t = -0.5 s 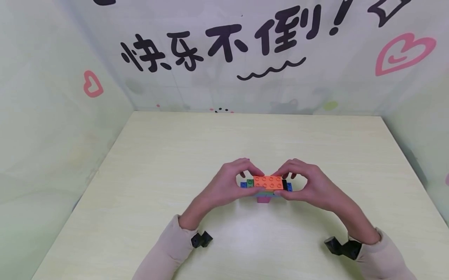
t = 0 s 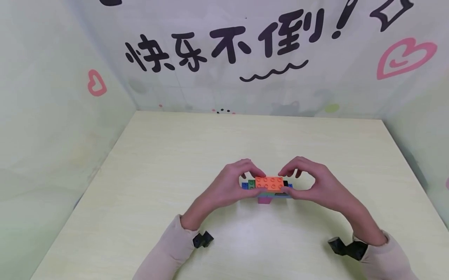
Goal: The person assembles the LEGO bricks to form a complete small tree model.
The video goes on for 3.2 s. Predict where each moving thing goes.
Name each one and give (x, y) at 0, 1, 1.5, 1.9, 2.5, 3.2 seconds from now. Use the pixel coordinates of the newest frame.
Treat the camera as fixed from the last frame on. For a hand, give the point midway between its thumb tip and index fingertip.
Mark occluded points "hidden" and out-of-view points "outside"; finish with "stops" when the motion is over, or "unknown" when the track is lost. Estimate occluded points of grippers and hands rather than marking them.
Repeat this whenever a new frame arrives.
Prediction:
small magenta square LEGO brick: (246, 164) (246, 164) (249, 165) (254, 160) (273, 179) (273, 181)
left hand: (265, 187) (260, 176) (248, 165) (254, 162) (272, 183) (272, 185)

